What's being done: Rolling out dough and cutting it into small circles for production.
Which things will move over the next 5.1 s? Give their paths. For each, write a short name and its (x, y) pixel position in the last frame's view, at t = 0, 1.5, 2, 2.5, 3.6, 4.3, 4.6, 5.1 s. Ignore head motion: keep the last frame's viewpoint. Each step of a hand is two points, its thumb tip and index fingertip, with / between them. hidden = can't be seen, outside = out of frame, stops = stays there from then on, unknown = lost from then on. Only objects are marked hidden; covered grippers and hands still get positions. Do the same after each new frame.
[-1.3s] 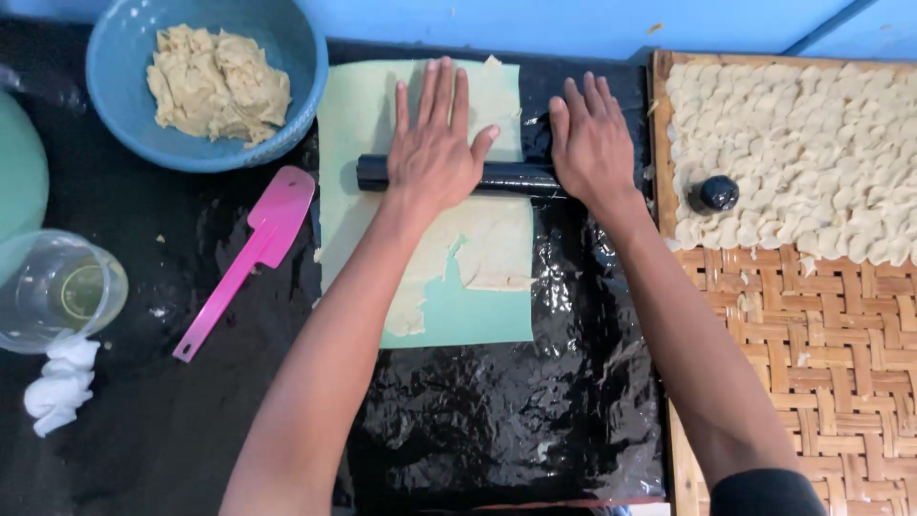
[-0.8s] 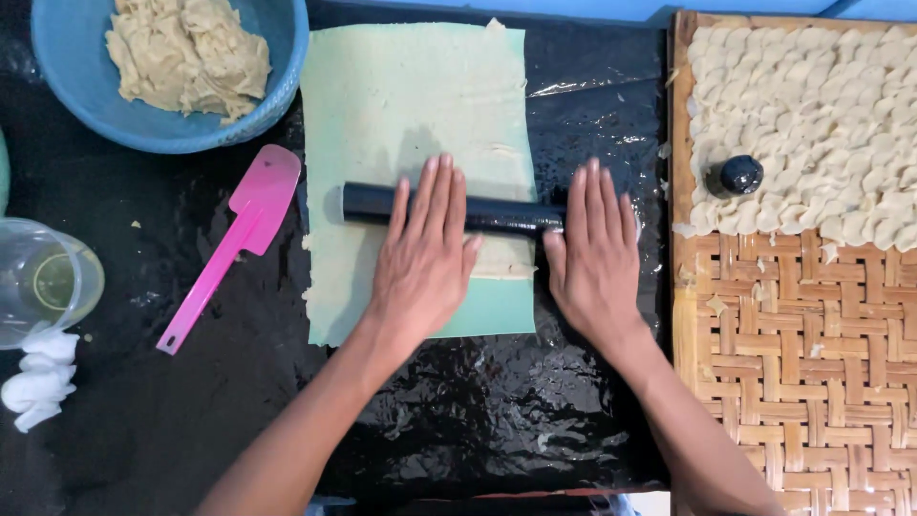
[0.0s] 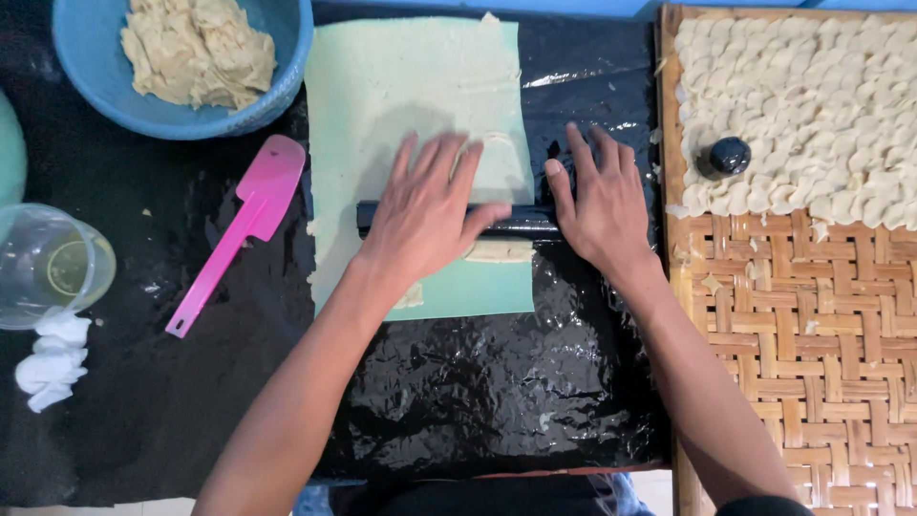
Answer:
black rolling pin: (496, 221) (493, 233) (495, 269) (503, 310) (498, 276) (491, 349) (507, 345) (509, 337)
pink spatula: (242, 226) (242, 226) (242, 226) (242, 226) (242, 226) (242, 226) (242, 237) (215, 267)
left hand: (501, 217)/(472, 159) (480, 199)/(451, 144) (476, 286)/(445, 218) (443, 338)/(455, 294) (467, 301)/(439, 237) (333, 308)/(302, 273) (242, 285)/(223, 264) (189, 302)/(179, 267)
right hand: (553, 165)/(575, 126) (538, 186)/(559, 139) (545, 280)/(576, 226) (557, 358)/(579, 313) (555, 279)/(583, 226) (526, 370)/(553, 317) (539, 346)/(550, 307) (533, 336)/(549, 306)

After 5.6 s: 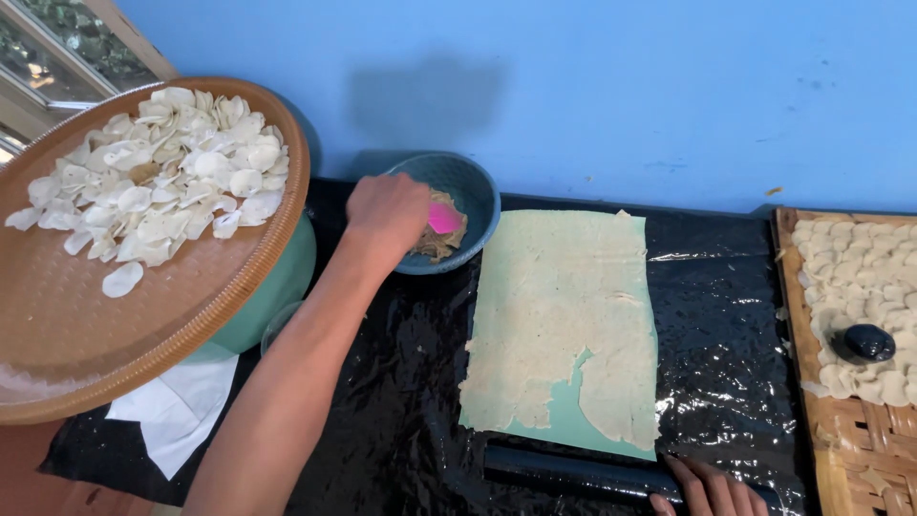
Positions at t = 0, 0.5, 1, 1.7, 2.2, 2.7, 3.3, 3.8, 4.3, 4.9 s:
black rolling pin: (628, 482) (627, 492) (630, 485) (634, 474) (612, 474) (610, 481) (610, 479) (609, 485) (608, 480) (576, 339)
pink spatula: (434, 216) (449, 217) (452, 212) (427, 223) (475, 361) (489, 343) (496, 346) (467, 361) (416, 340) (415, 336)
left hand: (407, 208)/(407, 214) (451, 159)/(455, 158) (436, 198)/(444, 179) (428, 228)/(428, 215) (468, 369)/(461, 354) (463, 357)/(506, 331) (476, 348)/(526, 335) (449, 372)/(496, 353) (453, 379)/(463, 346) (547, 351)/(554, 310)

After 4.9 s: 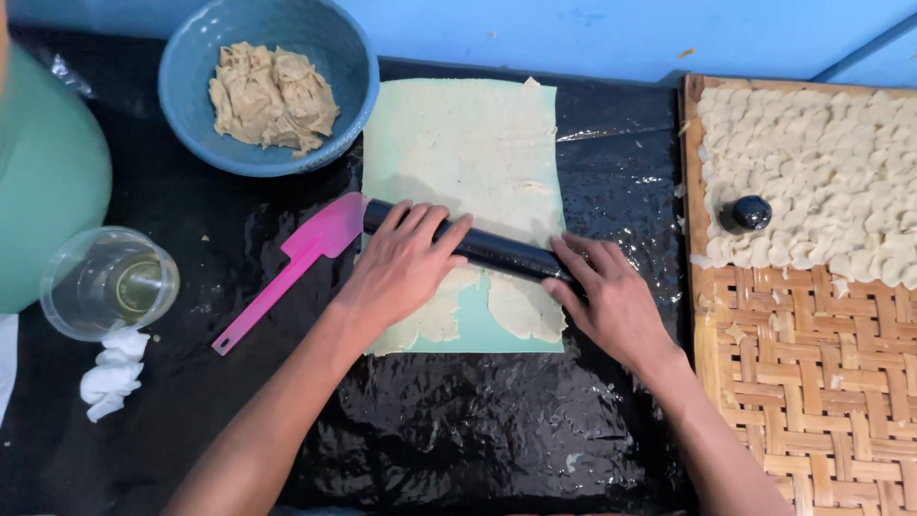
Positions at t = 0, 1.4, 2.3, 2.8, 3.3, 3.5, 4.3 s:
black rolling pin: (491, 249) (486, 278) (503, 223) (497, 278) (503, 239) (499, 220) (506, 255)
green mat with flattened dough: (461, 209) (461, 209) (474, 181) (465, 186) (475, 181) (471, 180) (476, 195)
left hand: (459, 265)/(465, 217) (460, 300)/(460, 255) (491, 194)/(465, 142) (471, 312)/(458, 249) (501, 224)/(465, 167) (496, 184)/(464, 133) (293, 278)/(275, 261)
right hand: (549, 285)/(557, 237) (521, 373)/(546, 302) (544, 188)/(569, 144) (546, 312)/(573, 256) (560, 230)/(573, 184) (558, 193)/(570, 151) (560, 218)/(568, 180)

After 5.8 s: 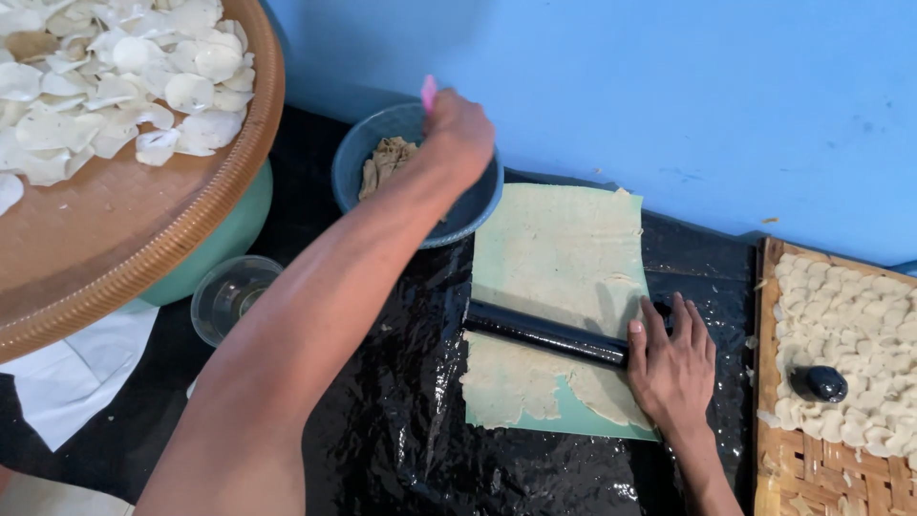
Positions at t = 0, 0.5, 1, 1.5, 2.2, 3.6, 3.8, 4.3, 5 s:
black rolling pin: (579, 343) (583, 343) (576, 333) (575, 311) (574, 314) (561, 365) (556, 369) (565, 331) (559, 305)
pink spatula: (430, 97) (419, 190) (413, 229) (481, 375) (450, 392) (378, 333) stops
green mat with flattened dough: (559, 304) (559, 304) (559, 304) (559, 304) (559, 304) (559, 304) (559, 304) (557, 293) (555, 282)
left hand: (455, 158)/(455, 158) (424, 191)/(414, 174) (435, 221)/(408, 225) (472, 398)/(495, 372) (430, 423)/(496, 390) (501, 374)/(526, 338) (514, 385)/(523, 338) (552, 293)/(534, 246) (563, 268)/(539, 225)
right hand: (637, 324)/(647, 298) (639, 329)/(656, 298) (631, 312)/(659, 281) (645, 268)/(667, 258) (642, 270)/(656, 267) (619, 348)/(638, 315) (604, 357)/(624, 322) (618, 277)/(650, 250) (618, 258)/(645, 234)

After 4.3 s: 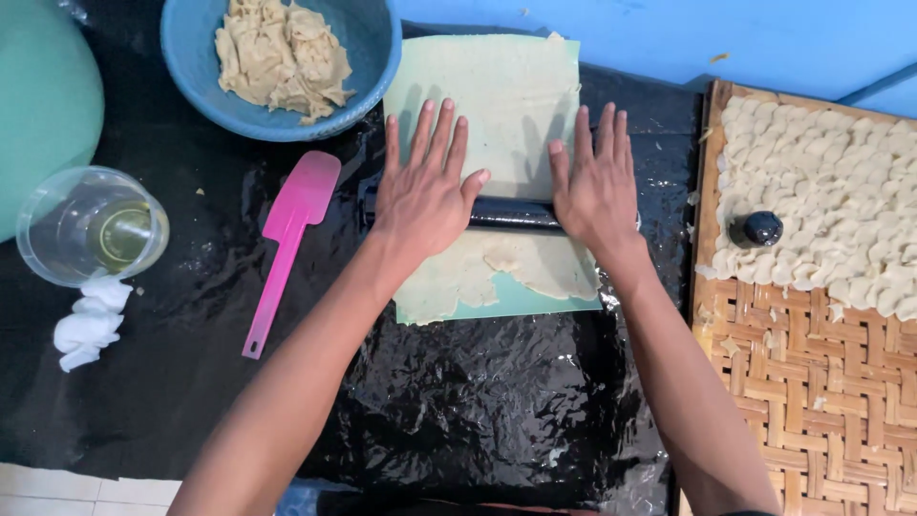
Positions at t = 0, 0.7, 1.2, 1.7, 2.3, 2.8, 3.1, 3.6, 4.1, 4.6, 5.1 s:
black rolling pin: (503, 214) (496, 186) (495, 245) (495, 261) (495, 281) (496, 296) (494, 278) (491, 247) (495, 246) (497, 282) (504, 330)
left hand: (484, 172)/(459, 118) (496, 142)/(464, 93) (468, 264)/(460, 207) (448, 279)/(468, 236) (468, 343)/(468, 282) (461, 320)/(463, 275) (469, 300)/(458, 250) (470, 215)/(438, 160) (493, 215)/(455, 159) (487, 295)/(456, 238) (456, 380)/(467, 322)
right hand: (556, 146)/(591, 110) (556, 123)/(586, 93) (550, 244)/(580, 196) (554, 234)/(574, 196) (553, 296)/(578, 245) (575, 309)/(594, 268) (554, 279)/(572, 231) (541, 211)/(557, 167) (554, 216)/(577, 173) (557, 293)/(585, 242) (559, 384)/(587, 333)

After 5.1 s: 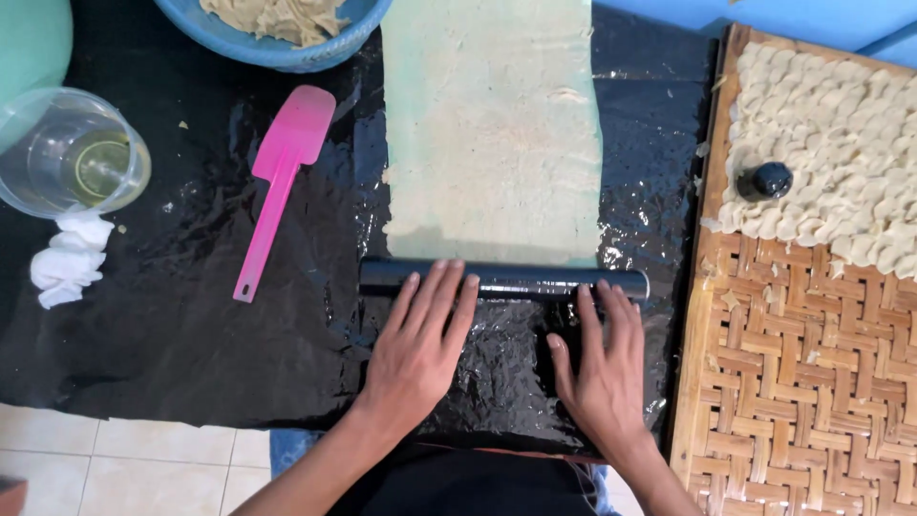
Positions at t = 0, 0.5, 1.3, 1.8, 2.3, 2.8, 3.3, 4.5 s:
black rolling pin: (503, 281) (508, 272) (509, 261) (510, 310) (514, 322) (519, 328) (520, 327) (509, 337)
pink spatula: (281, 183) (281, 183) (281, 183) (281, 183) (281, 183) (265, 169) (280, 155) outside
left hand: (452, 331)/(466, 272) (471, 299)/(467, 247) (480, 312)/(459, 245) (457, 358)/(456, 315) (456, 347)/(458, 310) (314, 188)/(272, 181) (274, 218)/(248, 167) outside
right hand: (555, 336)/(587, 287) (604, 257)/(623, 235) (584, 265)/(610, 215) (588, 348)/(606, 312) (579, 332)/(589, 299) (562, 325)/(575, 292) (562, 327)/(573, 297) (551, 333)/(562, 307)

